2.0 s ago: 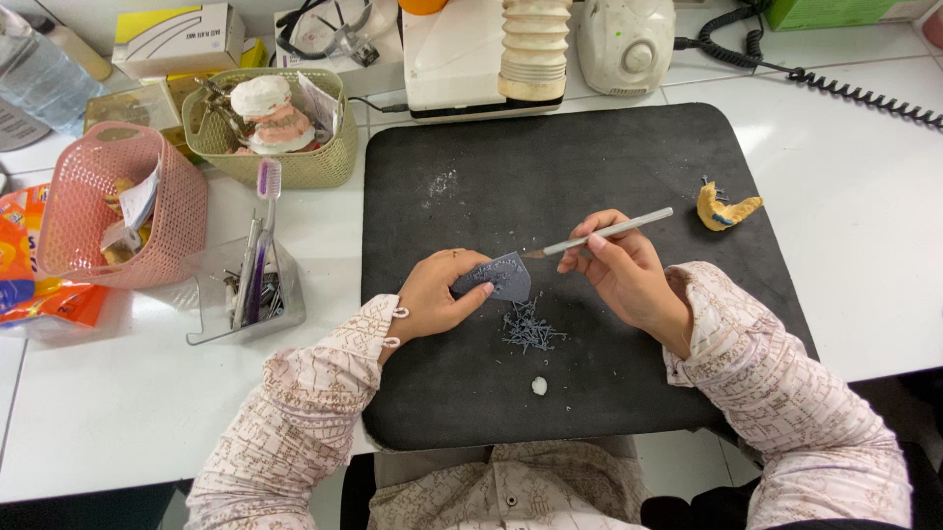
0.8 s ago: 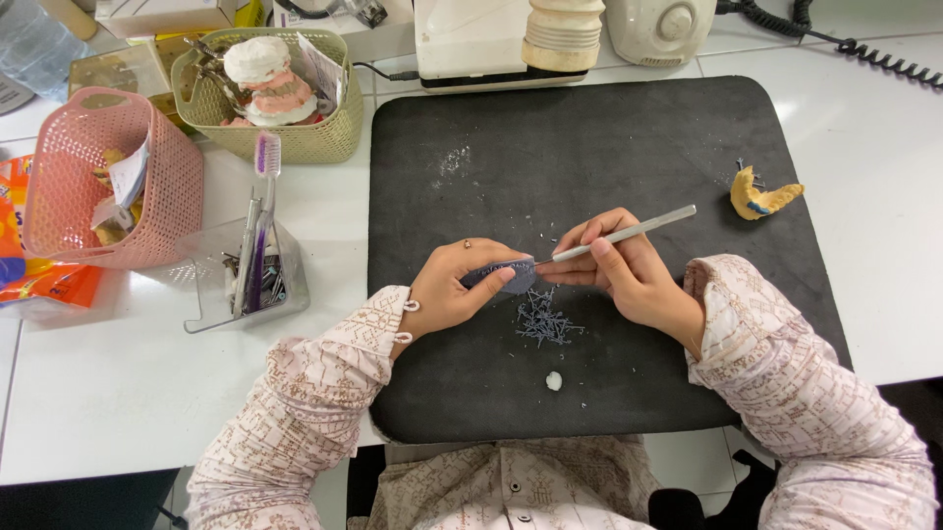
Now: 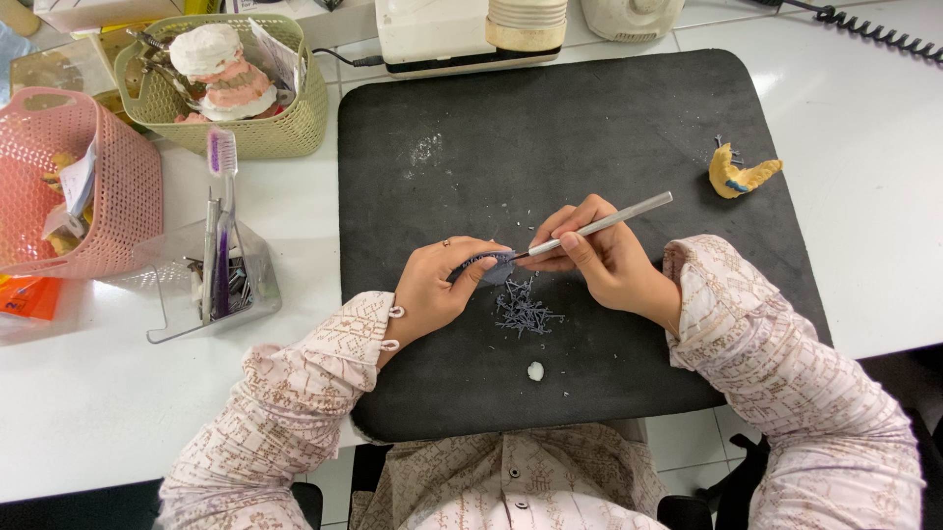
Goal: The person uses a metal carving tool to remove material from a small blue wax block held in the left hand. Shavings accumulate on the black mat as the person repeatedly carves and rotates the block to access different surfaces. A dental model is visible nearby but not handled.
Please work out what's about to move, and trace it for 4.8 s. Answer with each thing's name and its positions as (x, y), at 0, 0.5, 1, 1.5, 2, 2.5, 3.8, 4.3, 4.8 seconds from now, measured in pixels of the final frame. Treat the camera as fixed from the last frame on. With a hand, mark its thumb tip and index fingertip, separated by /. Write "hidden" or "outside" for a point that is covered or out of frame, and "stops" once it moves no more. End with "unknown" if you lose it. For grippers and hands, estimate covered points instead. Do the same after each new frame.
left hand: (495, 263)/(506, 252) (493, 258)/(503, 248) (491, 252)/(498, 242) (481, 245)/(491, 235) (471, 240)/(486, 232) (471, 241)/(485, 233) (496, 269)/(509, 254) (500, 276)/(510, 264) (504, 272)/(512, 264)
right hand: (564, 232)/(563, 233) (559, 232)/(558, 232) (553, 235)/(554, 234) (560, 230)/(556, 234) (575, 221)/(563, 222) (573, 226)/(566, 225) (578, 234)/(571, 232) (562, 250)/(557, 244) (552, 254)/(551, 251)

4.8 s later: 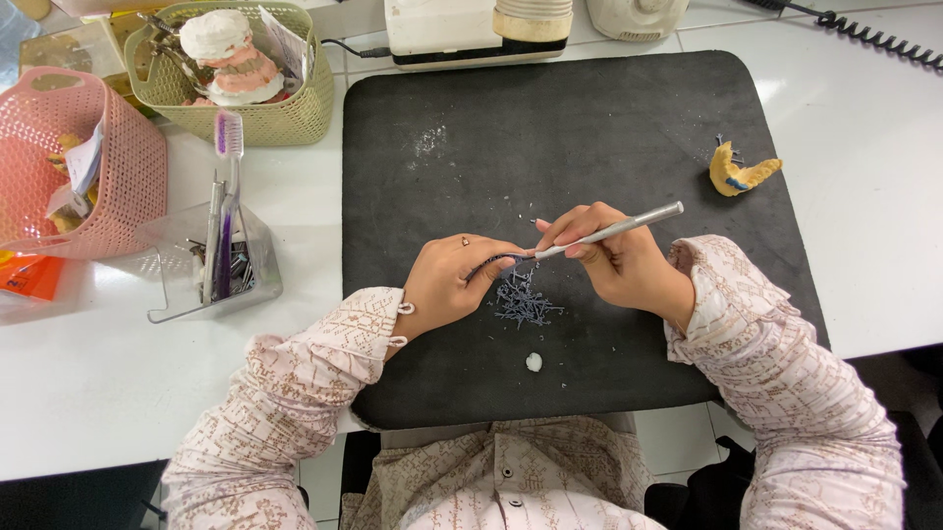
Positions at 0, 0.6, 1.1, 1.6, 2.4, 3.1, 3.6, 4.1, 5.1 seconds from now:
blue wax block: (498, 262) (499, 256) (501, 257) (507, 255) (504, 241) (509, 242) (493, 243) (498, 236) (501, 235)
metal carving tool: (603, 234) (616, 228) (617, 225) (604, 227) (599, 214) (591, 217) (586, 224) (585, 229) (576, 214)
left hand: (514, 264)/(523, 255) (505, 253)/(512, 244) (505, 255)/(516, 246) (512, 252)/(516, 244) (485, 236)/(499, 223) (494, 245)/(499, 237) (492, 249)/(494, 242) (489, 241)/(493, 232) (491, 240)/(491, 234)
right hand: (563, 246)/(563, 243) (581, 238)/(580, 235) (584, 234)/(581, 230) (569, 241)/(567, 236) (575, 222)/(567, 218) (566, 225)/(558, 223) (561, 237)/(564, 224) (567, 235)/(565, 229) (554, 219)/(561, 221)

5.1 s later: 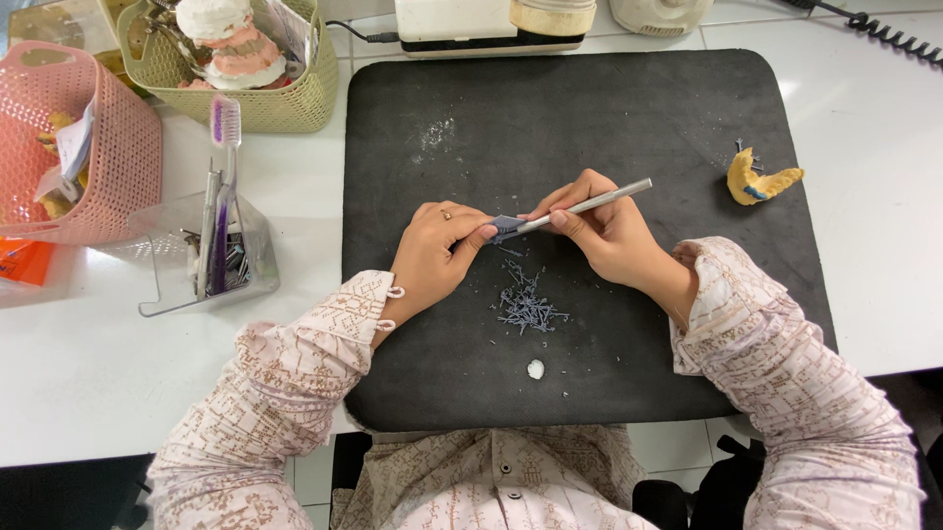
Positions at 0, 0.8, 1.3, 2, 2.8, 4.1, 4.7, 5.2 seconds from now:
metal carving tool: (579, 208) (576, 212) (576, 214) (568, 228) (570, 230) (595, 211) (593, 208) (599, 215)
right hand: (556, 212)/(563, 214) (551, 218)/(559, 218) (551, 223)/(559, 218) (535, 238)/(541, 234) (538, 232)/(548, 236) (567, 214)/(574, 213) (568, 213)/(573, 208) (573, 219)/(581, 216)

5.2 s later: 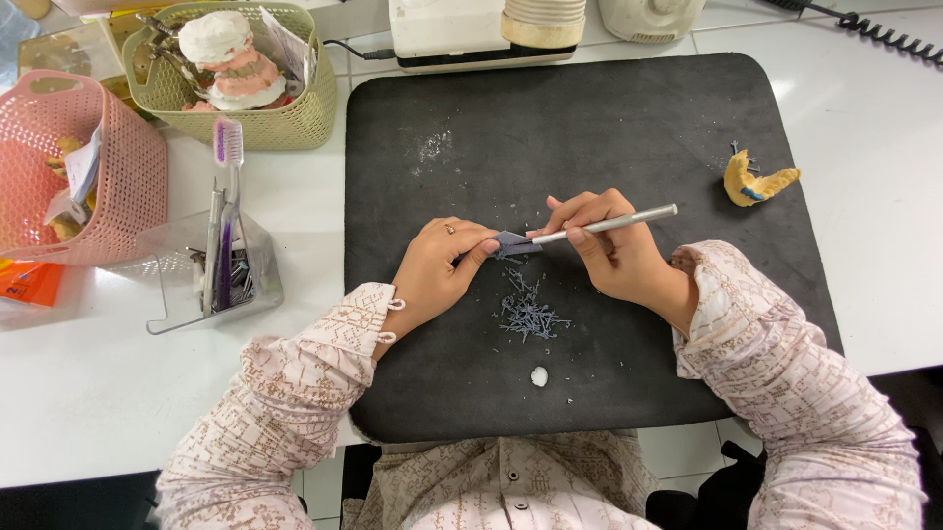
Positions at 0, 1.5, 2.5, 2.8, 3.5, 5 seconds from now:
left hand: (495, 247)/(498, 240) (496, 248)/(500, 240) (497, 249)/(500, 241) (498, 252)/(502, 247) (498, 252)/(503, 247) (475, 237)/(471, 220)
right hand: (571, 231)/(579, 228) (569, 221)/(574, 221) (579, 228)/(586, 229) (568, 232)/(575, 233) (553, 247)/(561, 244) (587, 218)/(582, 215)

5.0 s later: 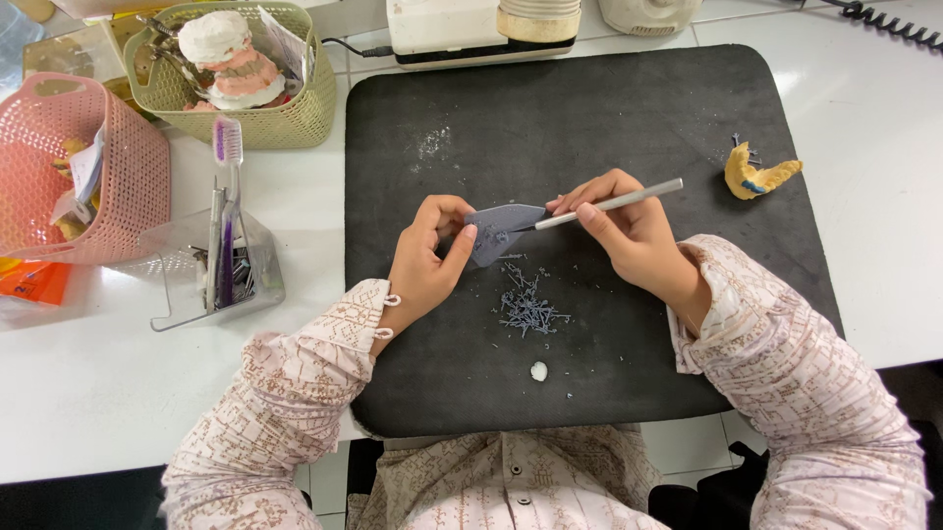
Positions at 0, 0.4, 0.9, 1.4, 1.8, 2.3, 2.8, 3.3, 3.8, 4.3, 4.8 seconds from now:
blue wax block: (498, 230) (505, 227) (501, 233) (500, 224) (497, 236) (499, 252) (498, 250) (484, 234) stops
metal carving tool: (601, 206) (605, 197) (606, 216) (615, 199) (598, 205) (592, 222) (584, 221) (589, 228) (613, 224) (592, 240) (582, 251)
left hand: (472, 230)/(468, 213) (480, 244)/(472, 225) (483, 242)/(483, 213) (479, 239)/(472, 215) (488, 246)/(486, 214) (491, 248)/(488, 233) (490, 246)/(487, 234) (470, 222)/(465, 209) (489, 240)/(495, 233) (474, 225)/(496, 222) (471, 221)/(499, 223)
right hand: (584, 208)/(579, 206) (592, 199)/(588, 196) (590, 222)/(586, 216) (598, 197)/(594, 198) (583, 204)/(580, 204) (568, 228)/(570, 226) (563, 227)/(566, 225) (567, 231)/(568, 227) (596, 222)/(591, 218) (572, 235)/(582, 236) (557, 247)/(573, 248)

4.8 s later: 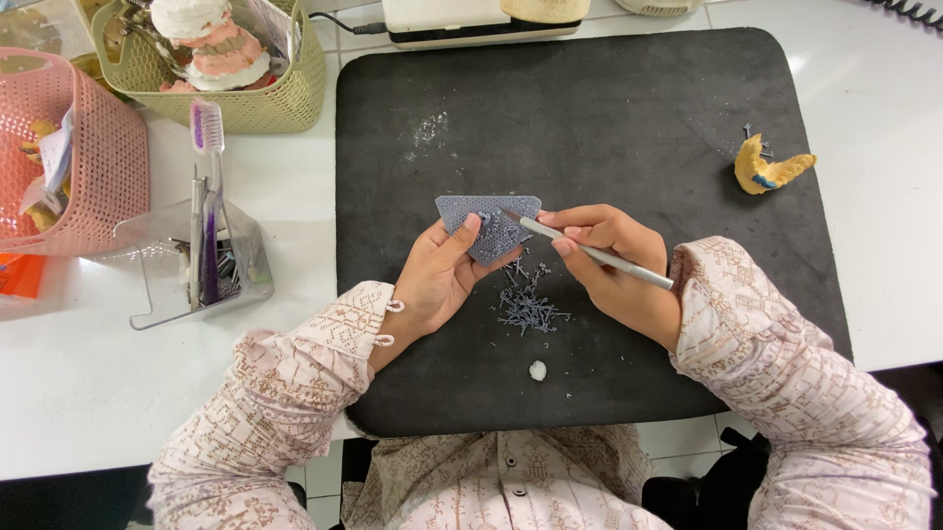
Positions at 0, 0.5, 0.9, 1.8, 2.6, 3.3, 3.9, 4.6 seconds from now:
blue wax block: (489, 225) (493, 228) (492, 230) (489, 245) (512, 250) hidden hidden hidden
metal carving tool: (586, 247) (580, 264) (582, 263) (649, 198) (627, 214) (174, 237) (202, 253) (202, 253)
left hand: (469, 213)/(499, 214) (476, 218)/(504, 225) (476, 222)/(504, 227) (475, 236)/(494, 226) (529, 256)/(516, 250) (495, 247)/(496, 211) (497, 251)/(499, 217) (503, 254)/(506, 226)
right hand: (560, 243)/(577, 245) (550, 257)/(587, 264) (553, 255)/(576, 258) (618, 193)/(623, 181) (597, 216)/(597, 209) (193, 198)/(173, 193) (172, 189)/(164, 157) (217, 234)/(214, 226)

